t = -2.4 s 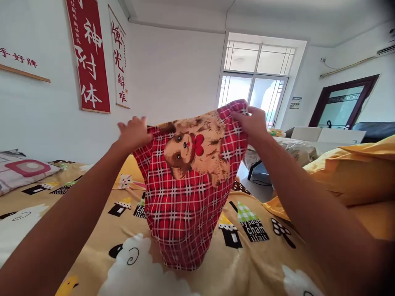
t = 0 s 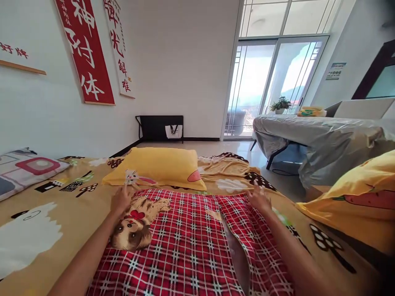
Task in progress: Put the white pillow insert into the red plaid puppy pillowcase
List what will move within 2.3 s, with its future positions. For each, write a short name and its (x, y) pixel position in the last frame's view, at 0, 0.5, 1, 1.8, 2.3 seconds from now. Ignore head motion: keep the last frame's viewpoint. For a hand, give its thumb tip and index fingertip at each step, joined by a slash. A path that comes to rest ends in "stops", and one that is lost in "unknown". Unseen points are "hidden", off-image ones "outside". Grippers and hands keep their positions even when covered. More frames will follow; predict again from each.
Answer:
red plaid puppy pillowcase: (188, 243) (189, 258) (190, 279) (191, 246) (187, 222)

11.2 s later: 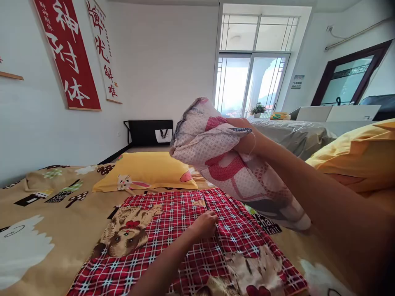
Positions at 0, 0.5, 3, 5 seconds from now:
red plaid puppy pillowcase: (185, 237) (184, 240) (178, 232) (165, 236)
white patterned pillow insert: (235, 164) (241, 201) (262, 221) (245, 234)
left hand: (214, 227)/(217, 230) (202, 229)/(201, 233) (207, 210)/(206, 213) (232, 277)/(223, 271)
right hand: (219, 139)/(220, 136) (217, 178)/(213, 176) (202, 216)/(197, 199) (224, 198)/(219, 187)

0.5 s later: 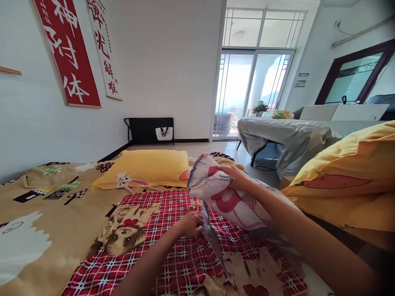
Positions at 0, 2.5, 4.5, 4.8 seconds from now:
red plaid puppy pillowcase: (182, 240) (175, 232) (162, 236) (157, 233)
white patterned pillow insert: (241, 201) (262, 223) (244, 235) (240, 235)
left hand: (200, 229)/(199, 233) (206, 210)/(205, 213) (229, 279)/(220, 274) (204, 247)/(207, 246)
right hand: (216, 178)/(212, 175) (201, 216)/(195, 198) (223, 198)/(218, 187) unknown

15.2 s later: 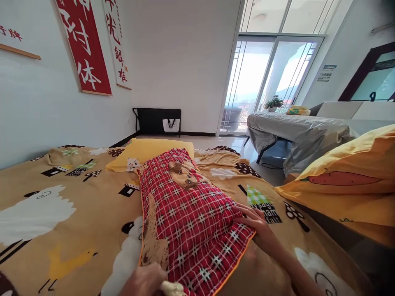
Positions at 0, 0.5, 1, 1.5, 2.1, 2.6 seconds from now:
red plaid puppy pillowcase: (188, 214) (181, 220) (176, 198) (174, 198) (165, 174) (162, 175)
white patterned pillow insert: hidden hidden (188, 247) (188, 247) (183, 199) (177, 210)
left hand: (156, 275)/(168, 268) (118, 267)/(113, 269) (128, 193)/(126, 201) (122, 214)/(121, 213) (140, 218)/(146, 215) (170, 185)/(168, 193)
right hand: (245, 222)/(237, 214) (256, 269)/(263, 279) (224, 184)/(223, 187) (228, 202)/(225, 190) (220, 183)/(217, 176) (186, 189)/(180, 192)

